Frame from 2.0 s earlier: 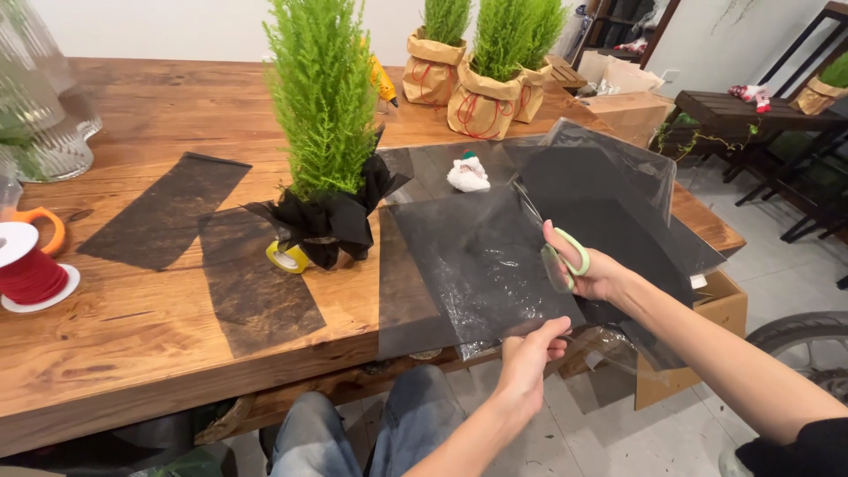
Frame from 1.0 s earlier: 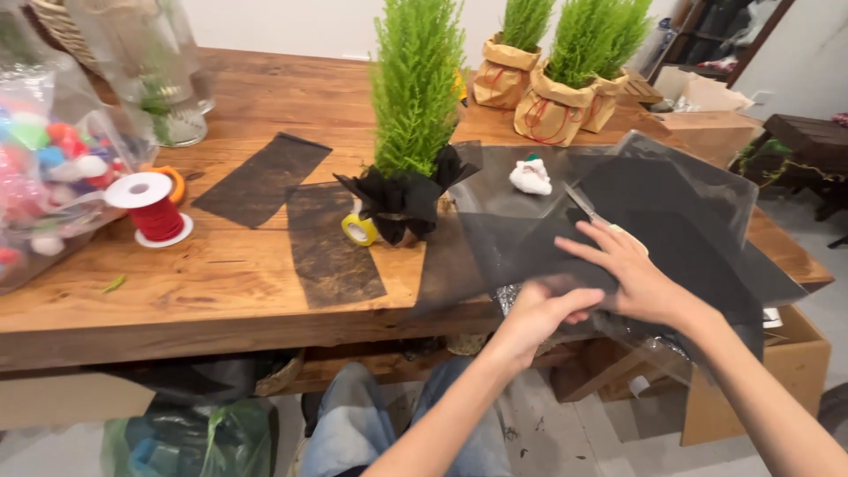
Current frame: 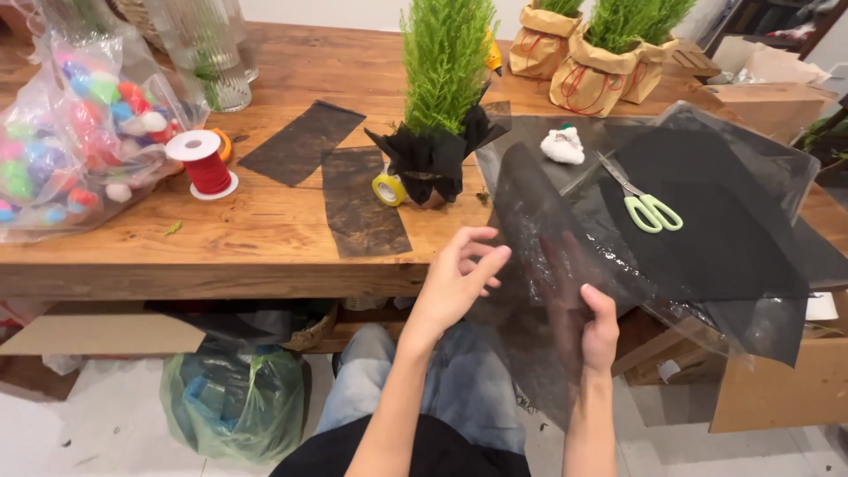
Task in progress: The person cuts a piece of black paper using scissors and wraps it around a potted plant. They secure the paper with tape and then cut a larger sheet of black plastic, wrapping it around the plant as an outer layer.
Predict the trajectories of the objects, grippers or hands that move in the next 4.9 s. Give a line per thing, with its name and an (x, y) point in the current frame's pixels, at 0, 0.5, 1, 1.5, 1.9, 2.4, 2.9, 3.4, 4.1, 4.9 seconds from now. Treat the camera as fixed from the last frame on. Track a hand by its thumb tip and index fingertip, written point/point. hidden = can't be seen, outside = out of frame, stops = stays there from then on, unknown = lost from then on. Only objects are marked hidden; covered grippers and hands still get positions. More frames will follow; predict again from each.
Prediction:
sheer black paper sheet: (563, 272) (386, 240) (368, 253) (373, 251) (396, 245) (417, 231) (435, 232) (451, 249) (474, 253) (466, 273)
left hand: (507, 253)/(495, 230) (375, 253)/(356, 224) (325, 255)/(311, 243) (341, 254)/(332, 258) (350, 250)/(345, 247) (379, 241)/(363, 233) (402, 246)/(379, 238) (428, 257)/(405, 248) (460, 262)/(446, 268) (427, 222)/(416, 226)
right hand: (575, 287)/(567, 245) (422, 302)/(424, 293) (411, 266)/(408, 242) (417, 254)/(429, 232) (410, 312)/(380, 308) (469, 256)/(485, 235) (475, 256)/(477, 227) (481, 274)/(487, 265) (470, 268)/(462, 257) (438, 318)/(449, 286)

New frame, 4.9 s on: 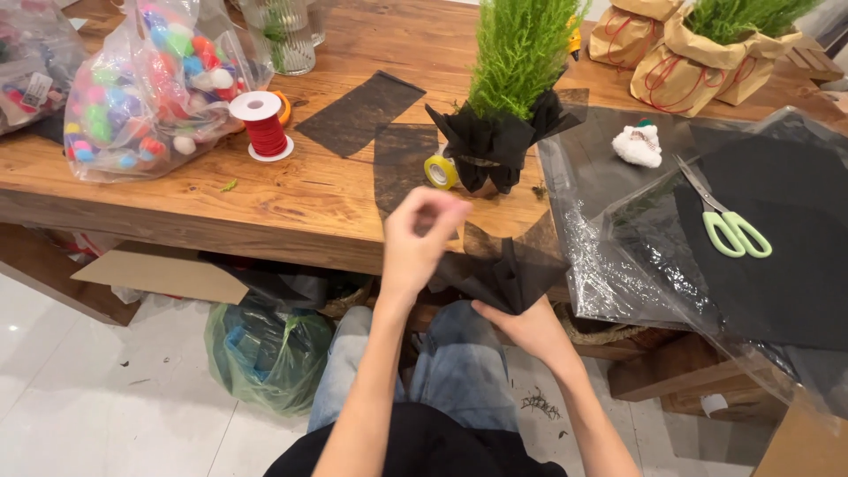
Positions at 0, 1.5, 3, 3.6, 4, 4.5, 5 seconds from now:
potted cypress in black wrapping: (506, 93) (510, 60) (516, 67) (520, 60) stops
sheer black paper sheet: (510, 269) (352, 102) (459, 101) (467, 85) stops
left hand: (478, 211)/(466, 213) (369, 134)/(372, 122) (465, 171)/(465, 139) (478, 172)/(469, 105) (493, 180)/(466, 114) (497, 181)/(452, 114) (498, 182)/(464, 122)
right hand: (475, 312)/(490, 279) (439, 148)/(532, 122) (446, 160)/(566, 92) (458, 145)/(570, 85) (457, 142)/(593, 76) (469, 137)/(593, 78) (456, 139)/(586, 59)

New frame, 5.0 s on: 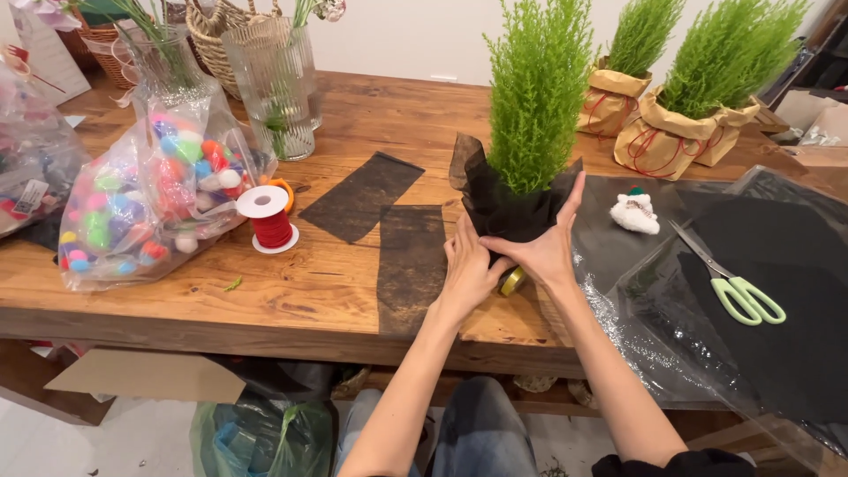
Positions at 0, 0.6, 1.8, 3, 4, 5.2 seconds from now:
potted cypress in black wrapping: (530, 156) (529, 159) (522, 161) (521, 156) (519, 147) (535, 190)
yellow tape roll: (511, 281) hidden (507, 333) (440, 241) (435, 210) (457, 261)
sheer black paper sheet: (478, 186) (478, 192) (473, 199) (473, 194) (473, 183) (487, 240)
left hand: (511, 268)/(473, 211) (532, 300)/(525, 279) (522, 318)/(492, 306) (466, 256)/(457, 250) (465, 223)/(460, 206) (468, 251)/(466, 231)
right hand: (476, 239)/(597, 160) (485, 236)/(587, 163) (487, 246)/(564, 163) (486, 248)/(559, 173) (486, 238)/(563, 171) (537, 270)/(592, 227)

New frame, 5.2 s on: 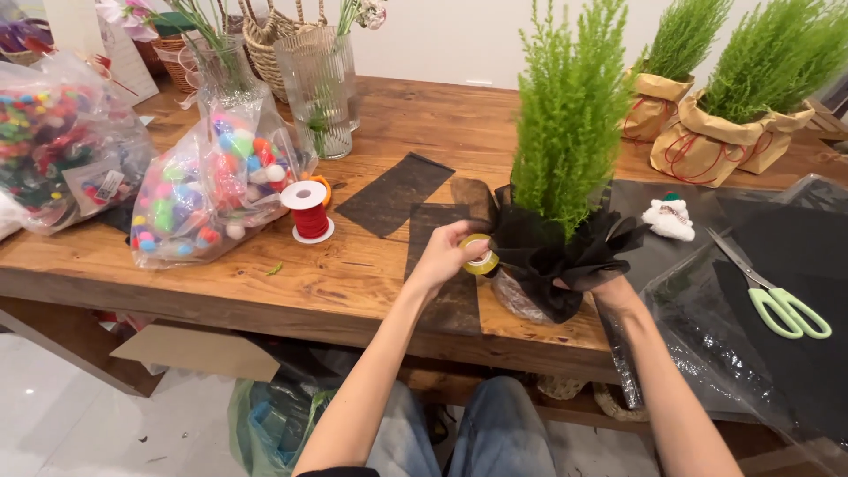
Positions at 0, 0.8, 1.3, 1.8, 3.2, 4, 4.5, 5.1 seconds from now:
potted cypress in black wrapping: (559, 188) (565, 190) (562, 183) (560, 180) (563, 174) (576, 176) (576, 180) (600, 169)
yellow tape roll: (478, 253) (490, 261) (473, 238) (482, 250) (480, 217) (486, 236) (479, 239) (496, 213)
left hand: (491, 246)/(490, 226) (499, 240)/(494, 228) (480, 225)/(476, 207) (484, 234)/(477, 227) (471, 208)/(465, 203) (505, 259)/(501, 233) (500, 253)/(479, 246) (524, 229)/(500, 219)
right hand: (558, 266)/(616, 226) (523, 277)/(526, 255) (526, 270)/(531, 264) (537, 259)/(550, 256) (538, 258)/(548, 266) (560, 257)/(567, 253) (567, 258)/(574, 255) (577, 264)/(587, 254)

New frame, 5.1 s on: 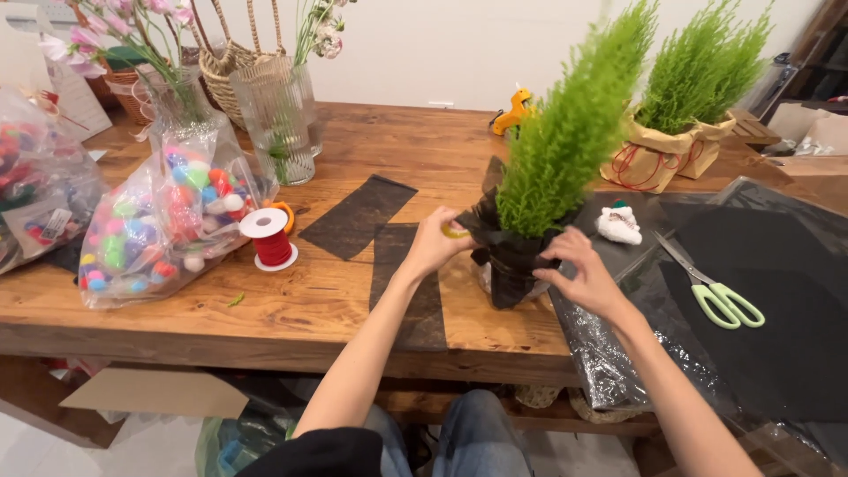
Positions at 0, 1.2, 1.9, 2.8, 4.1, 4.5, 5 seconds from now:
potted cypress in black wrapping: (546, 183) (519, 196) (524, 197) (527, 199) (547, 209) (538, 205) (521, 197)
yellow tape roll: (456, 229) (458, 264) (469, 281) (433, 261) (475, 302) (450, 280) (434, 256)
left hand: (483, 243)/(460, 235) (477, 271)/(449, 272) (491, 279)/(462, 287) (454, 265)/(427, 265) (503, 306)/(471, 314) (465, 291)/(445, 291) (450, 265)/(439, 248)
right hand: (533, 273)/(541, 263) (547, 257)/(573, 238) (518, 290)/(573, 237) (497, 282)/(527, 237) (502, 297)/(522, 265) (500, 295)/(519, 265) (488, 287)/(507, 272)

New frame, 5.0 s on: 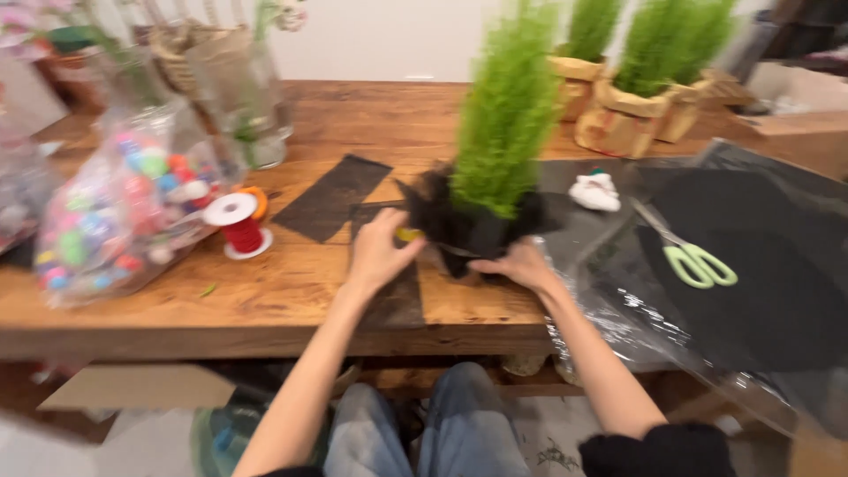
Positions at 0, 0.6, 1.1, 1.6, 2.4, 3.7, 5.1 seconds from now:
green-handled scissors: (682, 248) (682, 248) (682, 248) (682, 248) (682, 248) (677, 252) (507, 311)
potted cypress in black wrapping: (493, 170) (456, 144) (460, 144) (456, 134) (355, 92) (498, 180) (498, 180)
yellow tape roll: (407, 235) (408, 224) hidden hidden hidden (432, 253) (427, 251)
sheer black paper sheet: (729, 291) (729, 291) (772, 304) (773, 279) (464, 275) (471, 286) (471, 286)
left hand: (423, 242)/(412, 226) (429, 238)/(399, 225) (476, 232)/(411, 189) (469, 213)/(431, 194) (402, 175)/(360, 162) (452, 261)/(433, 242) (444, 259)/(430, 238)
right hand: (462, 263)/(482, 247) (673, 315)/(693, 293) (696, 324)/(701, 325) (841, 120)/(844, 124) (461, 250)/(456, 245) (686, 272)/(702, 263) (498, 324)/(517, 348)

